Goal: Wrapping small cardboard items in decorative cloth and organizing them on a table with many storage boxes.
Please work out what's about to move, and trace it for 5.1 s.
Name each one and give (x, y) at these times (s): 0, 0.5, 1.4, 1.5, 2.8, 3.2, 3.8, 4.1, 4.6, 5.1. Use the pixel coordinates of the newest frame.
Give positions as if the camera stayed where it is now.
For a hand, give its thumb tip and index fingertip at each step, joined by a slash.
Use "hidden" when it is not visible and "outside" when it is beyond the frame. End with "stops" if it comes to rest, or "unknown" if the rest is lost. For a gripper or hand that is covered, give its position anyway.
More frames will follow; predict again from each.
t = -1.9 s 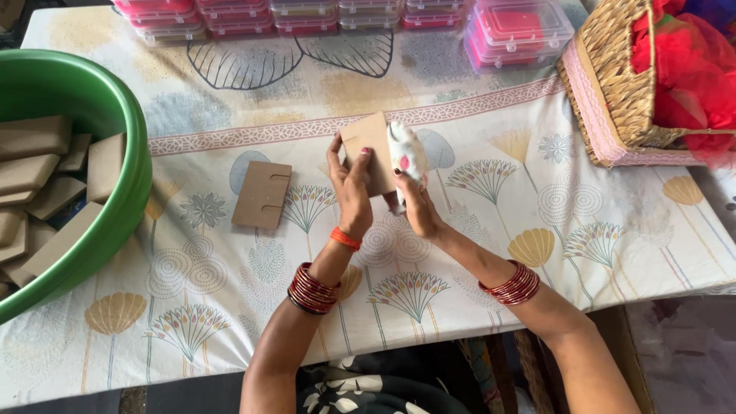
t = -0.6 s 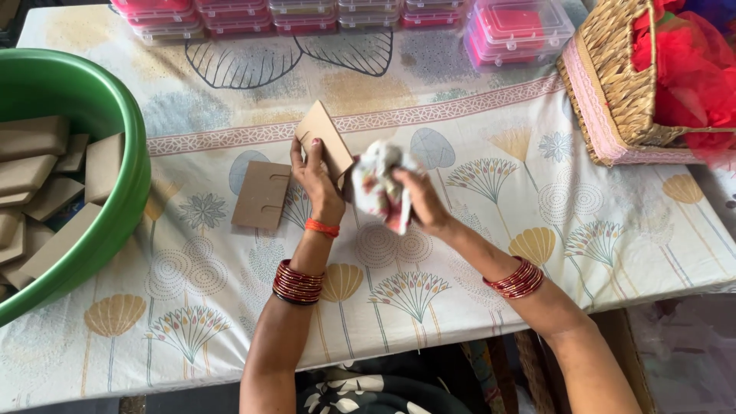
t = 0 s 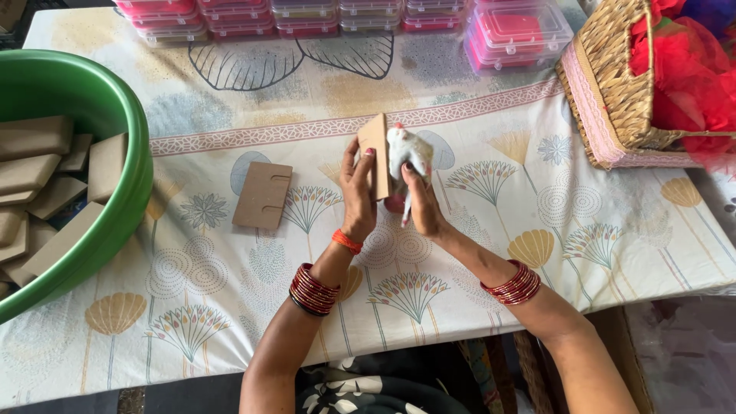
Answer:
brown cardboard piece with slots: (375, 154) (370, 150) (381, 151) (369, 150) (403, 172) (380, 144) (381, 146) (367, 142) (374, 147) (397, 175)
white floral cloth: (407, 159) (405, 177) (403, 185) (387, 197) (430, 142) (391, 161) (396, 156) (385, 171) (396, 161) (422, 144)
left hand: (370, 153)/(361, 136) (376, 163)/(365, 145) (381, 170)/(393, 165) (372, 173)/(381, 164) (390, 170)/(396, 156) (366, 162)/(392, 151) (374, 168)/(394, 158) (357, 165)/(378, 154) (368, 163)/(390, 152) (384, 173)/(402, 170)
right hand: (407, 172)/(393, 163) (393, 189)/(382, 183) (404, 189)/(389, 184) (387, 203)/(376, 186) (420, 157)/(422, 144) (386, 187)/(376, 183) (392, 171)/(383, 164) (378, 195)/(370, 190) (386, 184)/(378, 180) (415, 157)/(404, 151)

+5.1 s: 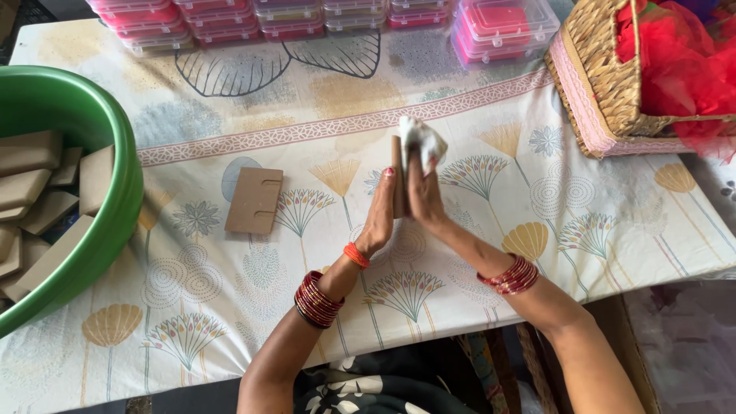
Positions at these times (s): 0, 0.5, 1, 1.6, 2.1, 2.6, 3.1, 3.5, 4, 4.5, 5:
brown cardboard piece with slots: (398, 175) (407, 174) (404, 174) (412, 179) (403, 176) (387, 165) (374, 143) (376, 145) (404, 174) (383, 161) (324, 146)
white floral cloth: (422, 143) (432, 134) (425, 136) (440, 131) (429, 132) (403, 155) (386, 168) (395, 168) (444, 135) (415, 138) (415, 142)
left hand: (384, 173)/(403, 169) (390, 174)/(406, 172) (386, 177)/(395, 165) (393, 177)/(411, 177) (388, 176)/(398, 168) (372, 169)/(392, 159) (362, 166)/(384, 152) (364, 156)/(383, 133) (378, 162)/(409, 162) (370, 161)/(370, 138) (300, 144)/(322, 133)
right hand: (415, 156)/(404, 150) (424, 145)/(415, 141) (414, 154)/(411, 138) (433, 139)/(424, 134) (422, 141)/(417, 131) (398, 161)/(386, 151) (372, 181)/(376, 147) (384, 177)/(385, 147) (454, 112)/(432, 116) (431, 121)/(413, 115) (441, 108)/(427, 115)

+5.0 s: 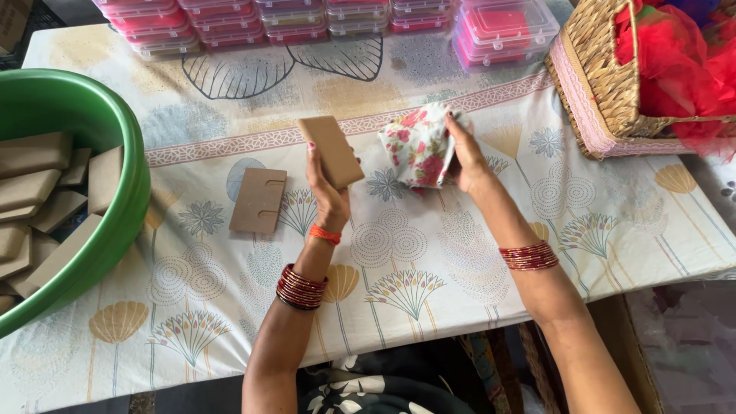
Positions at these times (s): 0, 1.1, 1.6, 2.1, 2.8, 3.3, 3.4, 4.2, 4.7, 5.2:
brown cardboard piece with slots: (332, 151) (307, 141) (301, 149) (307, 150) (366, 136) (380, 145) (376, 141) (411, 171) (410, 175) (395, 164)
white floral cloth: (421, 146) (388, 201) (390, 190) (380, 159) (380, 141) (389, 148) (378, 163) (426, 139) (428, 130) (403, 137)
left hand: (310, 148)/(331, 139) (283, 139)/(307, 128) (278, 147)/(301, 137) (284, 148)/(306, 136) (355, 137)/(364, 115) (377, 146)/(384, 126) (359, 153)/(371, 136) (400, 164)/(405, 141) (401, 167)/(410, 148) (386, 162)/(395, 146)
right hand: (446, 113)/(432, 120) (410, 216)/(392, 213) (378, 174)/(371, 156) (394, 159)/(387, 155) (385, 170)/(383, 133) (397, 174)/(390, 142) (377, 198)/(372, 158) (421, 155)/(437, 125) (418, 156)/(433, 119) (403, 163)/(411, 125)

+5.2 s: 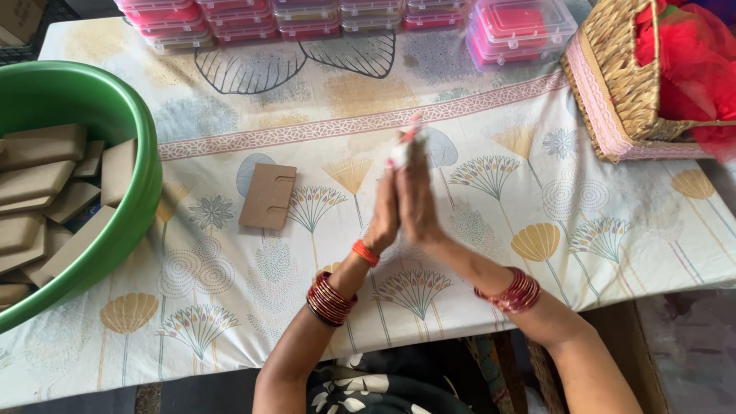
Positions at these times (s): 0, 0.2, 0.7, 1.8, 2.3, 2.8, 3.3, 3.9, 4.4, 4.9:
brown cardboard piece with slots: (398, 173) (421, 180) (422, 181) (408, 181) (418, 157) (435, 178) (423, 176) (431, 177) (433, 178) (392, 162)
white floral cloth: (406, 147) (445, 132) (450, 131) (435, 141) (434, 138) (458, 128) (448, 124) (455, 120) (456, 117) (401, 116)
left hand: (389, 171)/(399, 153) (418, 173)/(423, 152) (420, 181)/(421, 162) (398, 167)/(384, 147) (417, 182)/(413, 154) (431, 189)/(433, 160) (414, 185)/(417, 159) (422, 183)/(426, 157) (425, 179)/(428, 155) (380, 159)/(387, 136)
right hand: (405, 175)/(415, 135) (443, 150)/(453, 123) (443, 143)/(452, 121) (446, 147)/(422, 143) (440, 163)/(412, 155) (454, 159)/(446, 134) (441, 154)/(451, 115) (454, 145)/(461, 112) (458, 144)/(467, 109) (411, 168)/(427, 127)

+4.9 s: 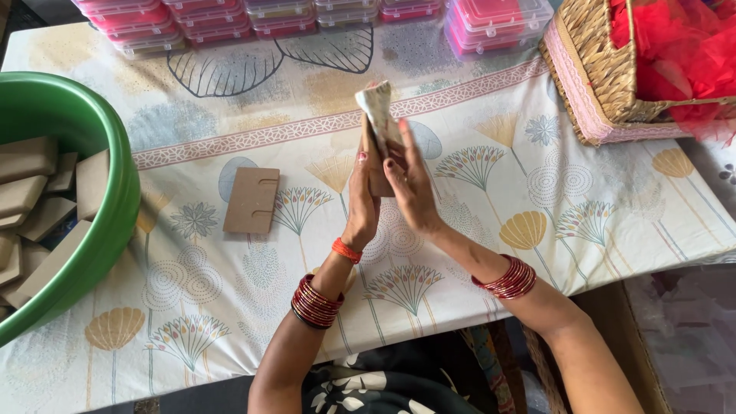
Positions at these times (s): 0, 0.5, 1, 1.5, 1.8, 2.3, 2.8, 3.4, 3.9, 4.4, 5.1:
brown cardboard piece with slots: (374, 159) (387, 162) (341, 142) (331, 136) (391, 149) (395, 148) (392, 163) (389, 180) (397, 181) stops
brown cardboard piece with slots: (252, 200) (252, 200) (252, 200) (252, 200) (252, 200) (252, 200) (252, 200) (252, 200) (232, 206) (296, 176) (377, 155)
white floral cloth: (378, 113) (431, 118) (363, 149) (352, 160) (412, 135) (416, 132) (406, 143) (447, 136) (441, 135) (461, 123) (391, 158)
left hand: (360, 157)/(366, 133) (369, 162)/(380, 140) (361, 154)/(375, 141) (336, 154)/(358, 141) (395, 173)/(389, 139) (396, 170)/(390, 142) (387, 166)/(397, 157) (391, 170)/(378, 145) (260, 206)/(207, 180) (301, 161)/(296, 147) (366, 164)/(379, 145)
right hand: (391, 164)/(405, 122) (445, 128)/(435, 121) (373, 193)/(373, 153) (367, 197)/(352, 172) (404, 165)/(404, 134) (405, 164)/(378, 160) (397, 166)/(402, 126) (480, 121)/(460, 108) (472, 122)/(451, 104) (485, 119)/(472, 106) (387, 185)/(385, 145)

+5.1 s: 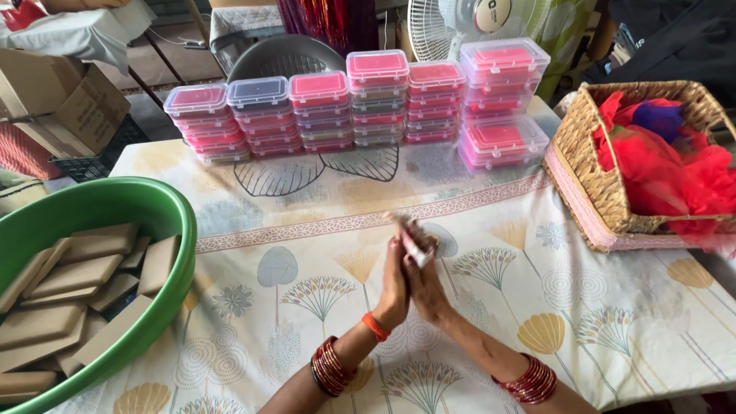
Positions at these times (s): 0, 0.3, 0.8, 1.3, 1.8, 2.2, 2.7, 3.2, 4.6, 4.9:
brown cardboard piece with slots: (399, 233) (386, 221) (392, 219) (404, 242) (398, 240) (414, 246) (422, 253) (417, 259) (384, 238) (430, 267)
white floral cloth: (413, 239) (401, 247) (408, 248) (423, 244) (419, 243) (438, 222) (447, 225) (441, 229) (421, 270) (451, 235)
left hand: (392, 243)/(404, 229) (376, 223)/(379, 204) (386, 217)/(389, 200) (398, 232)/(402, 219) (390, 241)/(391, 219) (410, 249)/(412, 225) (418, 258)/(421, 234) (412, 260)/(417, 236) (390, 251)/(384, 221) (425, 269)/(420, 238)
right hand: (409, 261)/(408, 228) (401, 276)/(401, 242) (412, 277)/(410, 240) (424, 278)/(417, 261) (415, 272)/(406, 250) (428, 256)/(422, 234) (426, 259)/(424, 240) (431, 258)/(422, 242) (395, 283)/(406, 252) (443, 243)/(421, 234)

